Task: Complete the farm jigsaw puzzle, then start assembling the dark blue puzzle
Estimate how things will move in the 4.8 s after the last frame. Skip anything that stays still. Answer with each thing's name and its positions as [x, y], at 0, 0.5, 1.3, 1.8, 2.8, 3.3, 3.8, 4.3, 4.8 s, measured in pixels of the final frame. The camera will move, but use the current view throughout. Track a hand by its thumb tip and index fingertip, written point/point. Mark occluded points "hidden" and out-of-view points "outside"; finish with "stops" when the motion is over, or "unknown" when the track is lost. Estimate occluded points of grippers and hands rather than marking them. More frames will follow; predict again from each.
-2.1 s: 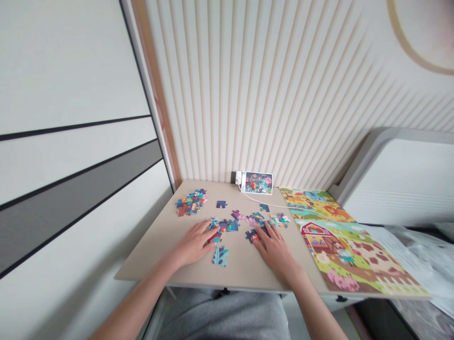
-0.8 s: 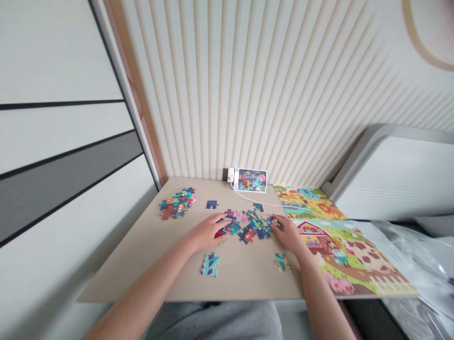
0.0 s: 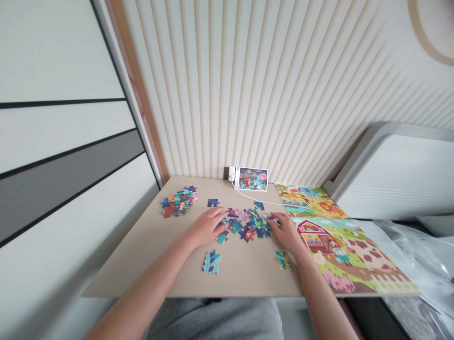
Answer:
red and teal puzzle piece: [222, 234] [222, 234] [222, 234] [221, 234] [215, 242] [211, 247] stops
left hand: [225, 225]/[229, 213] [206, 211]/[213, 206] [217, 217]/[223, 214] [219, 228]/[226, 229] [207, 265]/[218, 245] [209, 266]/[214, 250] [195, 261]/[212, 243] [200, 258]/[212, 244] [204, 257]/[212, 244]
right hand: [272, 221]/[270, 214] [271, 221]/[268, 217] [271, 221]/[267, 218] [271, 221]/[267, 218] [270, 221]/[266, 218] [251, 237]/[245, 235] [214, 280]/[208, 263] [210, 274]/[205, 263] [211, 275]/[207, 266]

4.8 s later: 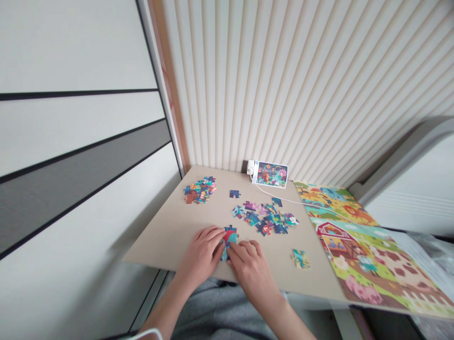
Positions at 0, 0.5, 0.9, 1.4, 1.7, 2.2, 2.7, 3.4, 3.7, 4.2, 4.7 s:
right hand: [230, 261]/[226, 252] [231, 260]/[225, 251] [232, 259]/[226, 252] [232, 260]/[228, 248] [232, 260]/[226, 250] [232, 259]/[230, 243] [241, 221]/[240, 214] [251, 217]/[249, 209] [255, 216]/[253, 208] [266, 221]/[266, 212] [264, 226]/[258, 214]

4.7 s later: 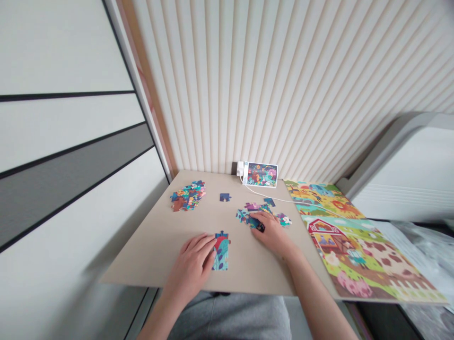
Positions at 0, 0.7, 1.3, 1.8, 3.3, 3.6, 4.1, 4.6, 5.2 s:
right hand: [256, 229]/[249, 216] [275, 216]/[271, 205] [248, 227]/[243, 221] [246, 230]/[245, 227] [291, 227]/[287, 224] [275, 238]/[270, 229] [276, 237]/[269, 229] [283, 228]/[282, 214] [285, 229]/[286, 217]

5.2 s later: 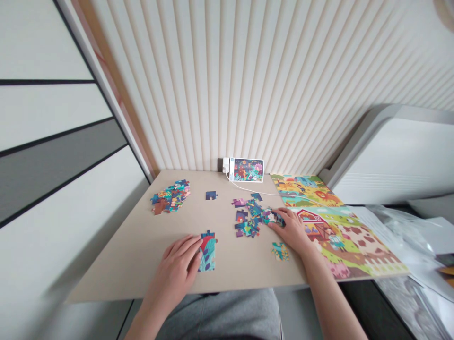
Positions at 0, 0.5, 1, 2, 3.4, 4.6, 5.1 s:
dark blue and green puzzle piece: hidden hidden hidden hidden [281, 216] [283, 214] [258, 217]
left hand: [200, 255]/[205, 239] [199, 255]/[206, 239] [199, 255]/[206, 240] [199, 255]/[206, 240] [199, 255]/[205, 239] [236, 232]/[241, 216] [247, 230]/[251, 210]
right hand: [272, 222]/[273, 210] [270, 221]/[272, 210] [275, 216]/[280, 208] [251, 240]/[246, 229] [275, 214]/[278, 209] [284, 212]/[280, 204] [263, 215]/[258, 211]

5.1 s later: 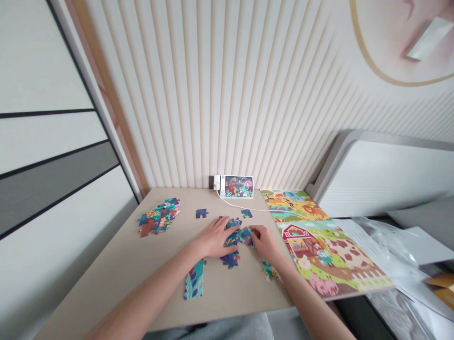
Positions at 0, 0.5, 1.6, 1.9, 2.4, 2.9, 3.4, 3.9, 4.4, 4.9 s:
dark blue and green puzzle piece: [248, 234] [249, 222] stops
left hand: [237, 249]/[241, 227] [236, 237]/[238, 225] [242, 223]/[249, 218] [242, 224]/[249, 220] [242, 224]/[249, 220] [242, 224]/[249, 220] [244, 226]/[249, 225] stops
right hand: [253, 233]/[248, 228] [250, 217]/[248, 215] [249, 229]/[250, 218] [258, 225]/[256, 217] [263, 223]/[256, 211] [260, 223]/[254, 214] [258, 225]/[257, 214] stops

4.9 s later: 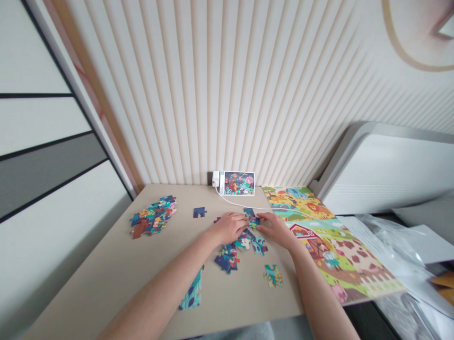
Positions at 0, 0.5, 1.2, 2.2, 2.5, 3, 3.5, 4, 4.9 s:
dark blue and green puzzle piece: [254, 221] [255, 217] [257, 215] [265, 270] stops
teal and blue patterned puzzle piece: [260, 246] [260, 246] [260, 246] [260, 246] [260, 246] [260, 246] [260, 246] [259, 245] [274, 242]
left hand: [245, 228]/[251, 227] [245, 228]/[251, 227] [271, 287]/[267, 279] outside/[275, 314] outside/[275, 315] [269, 339]/[276, 313] [267, 339]/[276, 313] [266, 335]/[276, 311] [209, 299]/[221, 280]
right hand: [258, 227]/[256, 216] [259, 223]/[258, 211] [261, 220]/[259, 209] [272, 279]/[263, 259] [270, 278]/[263, 261] [270, 278]/[262, 261] [267, 274]/[262, 262] [265, 248]/[262, 236] [278, 246]/[277, 245]

